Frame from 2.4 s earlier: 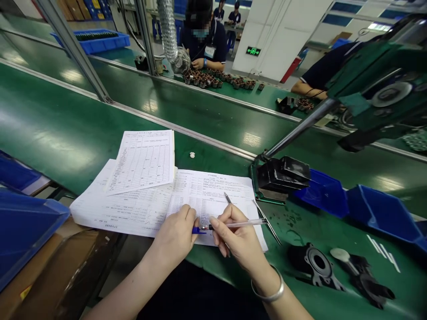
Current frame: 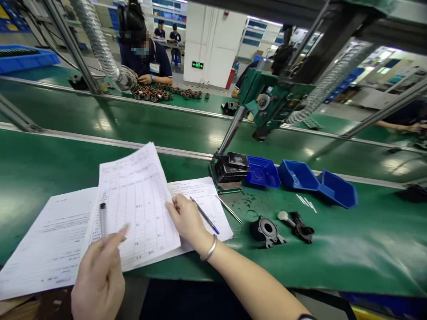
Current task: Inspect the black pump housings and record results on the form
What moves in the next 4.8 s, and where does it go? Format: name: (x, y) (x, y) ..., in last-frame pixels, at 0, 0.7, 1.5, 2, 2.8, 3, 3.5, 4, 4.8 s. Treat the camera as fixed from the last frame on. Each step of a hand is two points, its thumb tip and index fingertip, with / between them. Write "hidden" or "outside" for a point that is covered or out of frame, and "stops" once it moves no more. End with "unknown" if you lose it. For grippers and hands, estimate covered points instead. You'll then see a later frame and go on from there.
clear pen with black end and blue cap: (104, 235) (169, 248) (154, 246) (155, 243) (155, 243) (154, 244) (154, 245) (150, 245) (149, 247)
dark pen with blue end: (205, 216) (216, 198) (186, 197) (181, 218) (184, 219) (184, 219) (182, 216) (195, 210) (195, 212)
inspection form pad: (134, 207) (171, 226) (165, 210) (165, 208) (165, 207) (164, 208) stops
left hand: (118, 250)/(118, 227) (175, 282)/(175, 247) (154, 269)/(154, 245) (155, 271)/(152, 242) (157, 264)/(152, 241) (157, 264)/(152, 241) (156, 264)/(154, 241) (155, 260)/(153, 238) (154, 260)/(154, 240)
right hand: (168, 202)/(170, 208) (213, 194)/(205, 193) (170, 193)/(169, 196) (162, 215)/(168, 219) (166, 215)/(170, 219) (166, 217)/(170, 220) (166, 212)/(170, 216) (175, 207)/(181, 211) (176, 209)/(181, 213)

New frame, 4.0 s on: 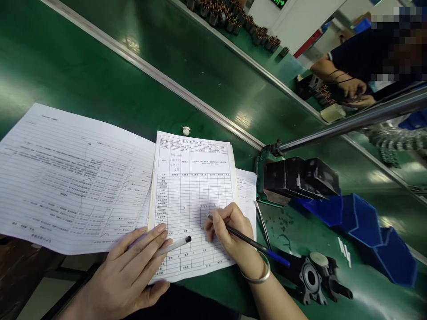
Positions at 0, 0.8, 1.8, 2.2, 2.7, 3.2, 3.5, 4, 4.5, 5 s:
dark pen with blue end: (248, 241) (242, 238) (242, 238) (245, 242) (244, 238) (245, 240) (245, 240) (245, 239) (258, 240) (255, 236)
left hand: (170, 272)/(173, 242) (169, 269)/(173, 244) (169, 264)/(173, 246) (170, 264)/(173, 246) (170, 263)/(172, 248) (170, 263)/(173, 247) (169, 262)/(174, 245) stops
right hand: (212, 215)/(218, 223) (210, 214)/(216, 223) (210, 213)/(217, 222) (214, 215)/(219, 224) (214, 215)/(220, 223) (215, 212)/(221, 222) (214, 213)/(220, 222) (215, 214)/(221, 222) (224, 213)/(231, 223) (223, 212)/(230, 221)

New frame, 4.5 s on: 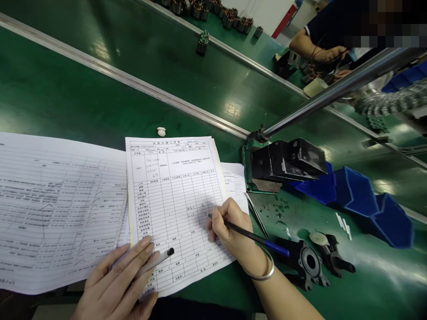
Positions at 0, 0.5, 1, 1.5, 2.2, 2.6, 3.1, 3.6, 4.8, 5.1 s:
dark pen with blue end: (249, 235) (246, 231) (247, 235) (245, 235) (235, 248) (233, 245) stops
right hand: (213, 212)/(221, 221) (212, 211)/(220, 219) (212, 211)/(219, 220) (211, 211)/(219, 219) (199, 223)/(207, 230) (198, 220)/(206, 229) (199, 220)/(206, 229) (200, 221)/(206, 228) (202, 219)/(210, 228) (202, 219)/(211, 228)

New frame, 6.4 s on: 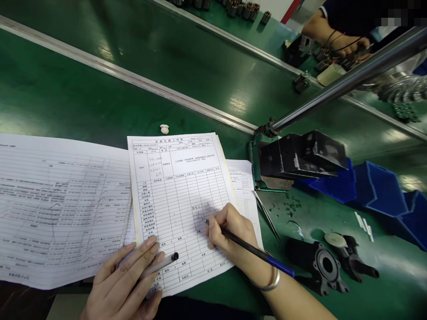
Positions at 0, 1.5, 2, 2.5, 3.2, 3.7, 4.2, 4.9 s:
dark pen with blue end: (250, 249) (249, 246) (249, 245) (249, 243) (264, 241) (257, 242) stops
right hand: (213, 220)/(221, 230) (211, 218)/(220, 227) (211, 218)/(220, 226) (212, 219)/(221, 226) (220, 215)/(231, 224) stops

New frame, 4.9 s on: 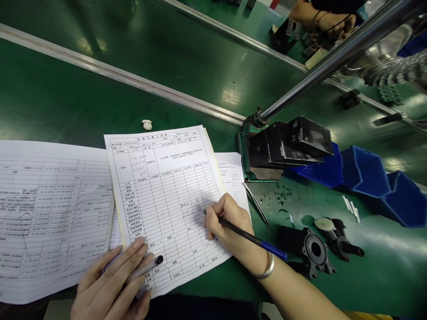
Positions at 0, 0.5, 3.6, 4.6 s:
clear pen with black end and blue cap: (138, 273) (152, 250) (145, 225) (130, 203)
dark pen with blue end: (245, 235) (221, 212) (318, 270) (156, 214)
inspection form pad: (164, 206) (175, 224) hidden hidden
left hand: (149, 276)/(152, 263) (166, 286)/(161, 270) outside/(115, 298) (106, 266)/(84, 238)
right hand: (207, 210)/(217, 218) (222, 199)/(220, 202) unknown

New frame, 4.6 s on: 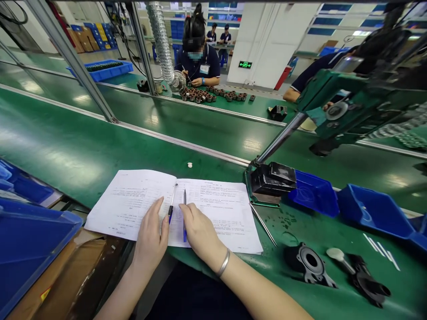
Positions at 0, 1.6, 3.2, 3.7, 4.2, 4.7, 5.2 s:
clear pen with black end and blue cap: (171, 205) (164, 198) (164, 198) (164, 198) (164, 198) hidden hidden
dark pen with blue end: (185, 216) (165, 200) (165, 200) (165, 200) (165, 200) hidden hidden
metal tweezers: (264, 224) (264, 224) hidden hidden (392, 247) (348, 214) (342, 211)
black pump housing with round bore: (309, 264) (309, 264) hidden (294, 251) (294, 251) (303, 259) (301, 255)
right hand: (188, 218)/(179, 206) (363, 298)/(351, 277) unknown

